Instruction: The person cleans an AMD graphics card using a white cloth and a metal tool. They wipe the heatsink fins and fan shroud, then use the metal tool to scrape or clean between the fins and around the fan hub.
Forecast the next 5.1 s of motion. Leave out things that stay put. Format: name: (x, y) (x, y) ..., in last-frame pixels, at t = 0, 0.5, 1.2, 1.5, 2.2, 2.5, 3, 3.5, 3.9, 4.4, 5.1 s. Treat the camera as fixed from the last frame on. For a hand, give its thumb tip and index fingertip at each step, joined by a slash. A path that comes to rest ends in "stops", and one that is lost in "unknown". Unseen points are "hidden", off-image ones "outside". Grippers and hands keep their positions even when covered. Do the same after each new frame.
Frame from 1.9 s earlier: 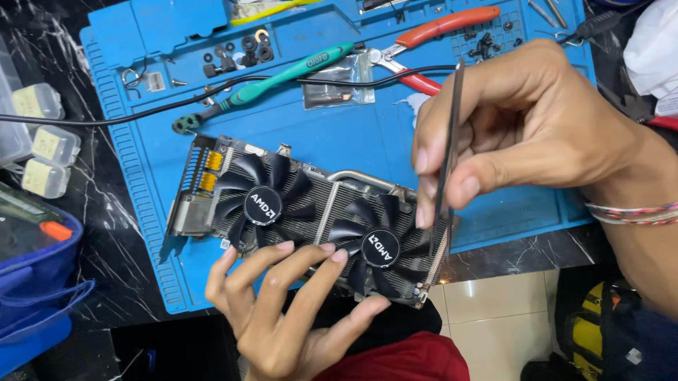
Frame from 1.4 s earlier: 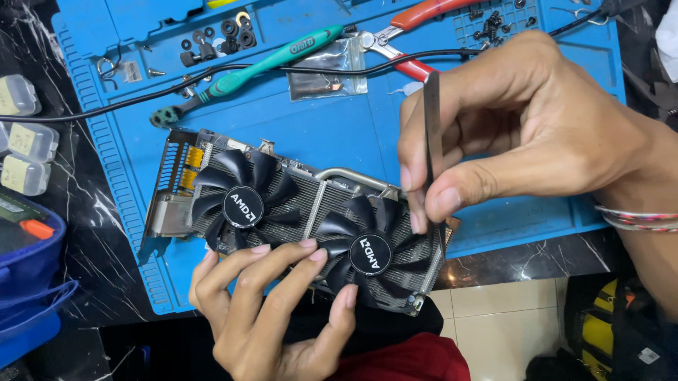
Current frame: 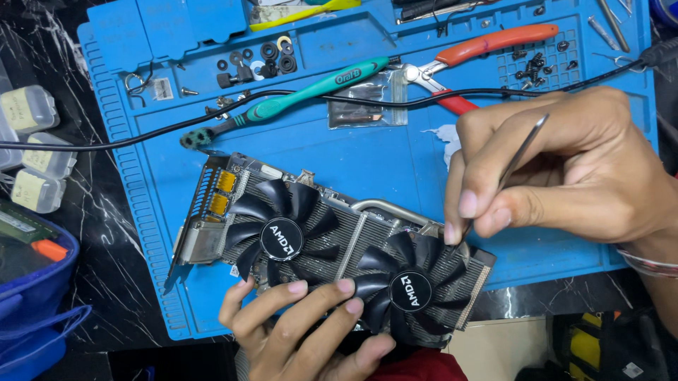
metal tweezers: (506, 175) (533, 194) (555, 253) (590, 313) (620, 319) (613, 268) (623, 312) (582, 327) (579, 344) (594, 358) (447, 269)
AMD dual-fan graphics card: (339, 259) (338, 257) (338, 257) (339, 257) (337, 254) (338, 254) (339, 253) (339, 254) (339, 255) (332, 255) (314, 277)
left hand: (390, 343)/(359, 308) (373, 328)/(355, 298) (372, 327)/(356, 297) (374, 327)/(356, 298) (374, 324)/(354, 301) (377, 325)/(356, 301) (387, 337)/(357, 308) (385, 339)/(354, 307) (380, 343)/(357, 310) (336, 305)/(350, 313) (275, 316)/(265, 339)
right hand: (474, 226)/(469, 208) (490, 246)/(477, 229) (503, 295)/(493, 286) (521, 302)/(527, 337) (549, 298)/(547, 340) (555, 289)/(540, 295) (567, 316)/(560, 345) (524, 336)/(529, 351) (529, 353)/(520, 358) outside/(537, 377) (422, 309)/(423, 246)

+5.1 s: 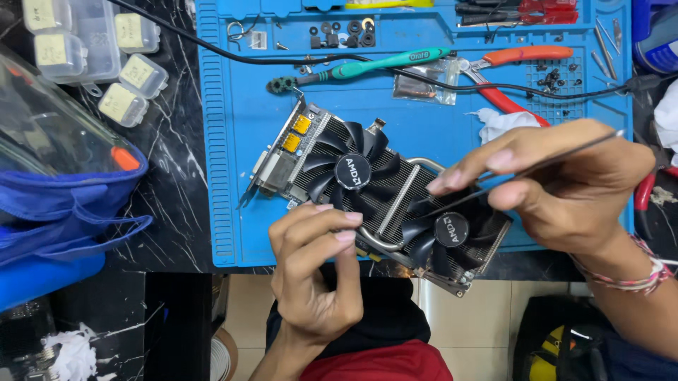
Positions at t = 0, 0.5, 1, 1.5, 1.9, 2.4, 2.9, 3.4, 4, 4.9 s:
metal tweezers: (519, 174) (466, 188) (453, 201) (456, 190) (452, 195) (447, 214) (441, 226) (443, 237) (439, 243) (450, 234)
AMD dual-fan graphics card: (390, 197) (376, 189) stops
left hand: (344, 233)/(346, 240) (305, 191)/(326, 197) (355, 217)/(365, 204) (356, 210)/(366, 198) (345, 220)/(365, 198) stops
right hand: (497, 202)/(496, 163) (431, 216)/(435, 178) (412, 226)/(406, 196) (421, 210)/(408, 187) (418, 215)/(403, 191) (410, 234)/(394, 201) (406, 234)/(390, 216) (408, 234)/(391, 223) (404, 236)/(389, 226) (408, 239)/(393, 222)

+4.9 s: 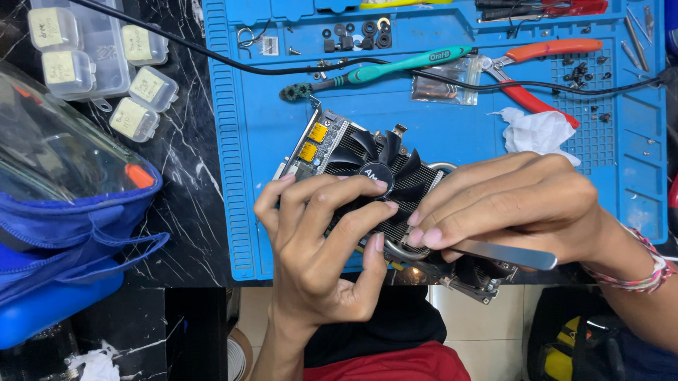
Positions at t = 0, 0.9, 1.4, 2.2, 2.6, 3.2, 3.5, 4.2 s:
metal tweezers: (489, 251) (474, 265) (489, 264) (479, 267) (486, 264) (480, 269) (482, 272) (479, 279)
right hand: (443, 255)/(426, 238) (441, 250)/(422, 247) (450, 258)/(429, 247) (443, 259)/(423, 251) (444, 263)/(424, 248) (442, 263)/(423, 251) (440, 266)/(423, 255) (442, 264)/(420, 258)

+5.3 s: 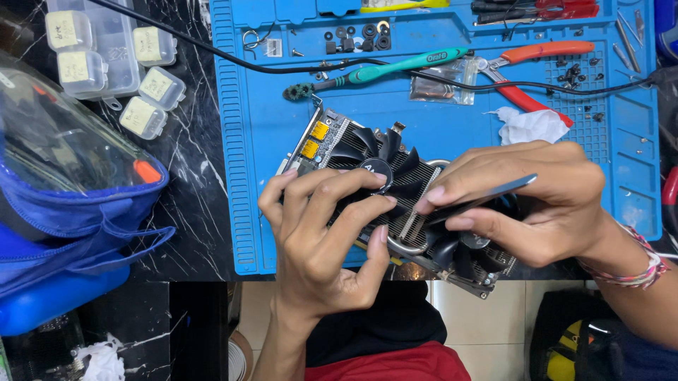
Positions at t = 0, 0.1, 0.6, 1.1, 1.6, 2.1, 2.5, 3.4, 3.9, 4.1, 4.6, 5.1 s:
metal tweezers: (479, 199) (481, 183) (490, 124) (509, 106) (508, 109) (517, 151) (520, 156) (526, 134) (511, 136) (510, 138) (508, 151) (524, 149)
AMD dual-fan graphics card: (405, 204) (406, 204) (411, 194) (416, 190) (418, 190) (415, 191) (413, 191) (414, 195) stops
left hand: (380, 226)/(390, 206) (383, 225)/(391, 206) (400, 219)/(399, 190) (399, 213)/(391, 193) (389, 209)/(386, 193) (337, 198)/(367, 196) (329, 196)/(358, 198) (419, 219)/(414, 186) stops
right hand: (445, 218)/(438, 199) (448, 207)/(444, 186) (467, 159)/(459, 133) (477, 142)/(474, 118) (477, 139)/(474, 119) (464, 174)/(469, 150) (457, 176)/(465, 154) (489, 155)/(469, 137) (478, 158)/(467, 140) (476, 159)/(468, 142) (471, 163)/(466, 152) (480, 165)/(474, 153)

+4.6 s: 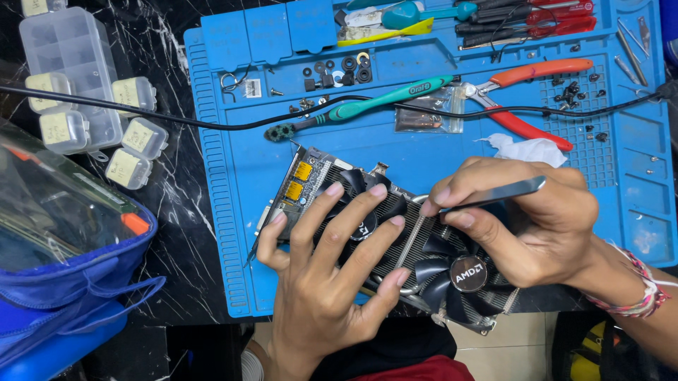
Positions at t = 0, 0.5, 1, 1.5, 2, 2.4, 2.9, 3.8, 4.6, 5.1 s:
metal tweezers: (490, 197) (509, 194) (492, 200) (493, 207) (494, 205) (484, 208) (501, 208) (502, 209) (495, 215) (482, 222)
right hand: (452, 210)/(448, 196) (462, 209)/(457, 196) (453, 212)/(446, 198) (448, 214)/(447, 203) (451, 218)/(447, 201) (447, 220)/(441, 204) (451, 219)/(449, 205) (452, 221)/(449, 206) (446, 228)/(443, 210) (439, 233)/(438, 216)

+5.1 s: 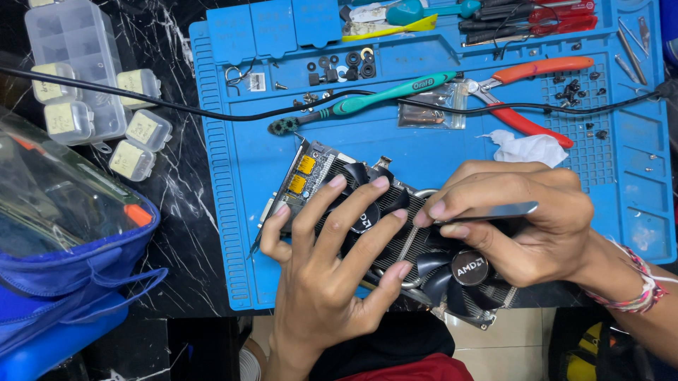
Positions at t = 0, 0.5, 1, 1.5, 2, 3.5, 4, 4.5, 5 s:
metal tweezers: (485, 215) (491, 216) (480, 219) (482, 218) (512, 205) (526, 182) (551, 130) (535, 121) (463, 153)
left hand: (407, 260)/(403, 217) (406, 259)/(403, 217) (406, 259)/(403, 217) (406, 262)/(391, 210) (392, 260)/(366, 217) (374, 245)/(373, 245) (346, 249)/(376, 233) (392, 259)/(388, 233) (348, 234)/(308, 208)
right hand: (442, 225)/(442, 209) (444, 227)/(441, 210) (438, 232)/(438, 215) (441, 232)/(440, 214) (454, 232)/(461, 204) (476, 212)/(484, 188) (526, 154)/(507, 134) (526, 146)/(491, 144) (440, 208)/(486, 190)

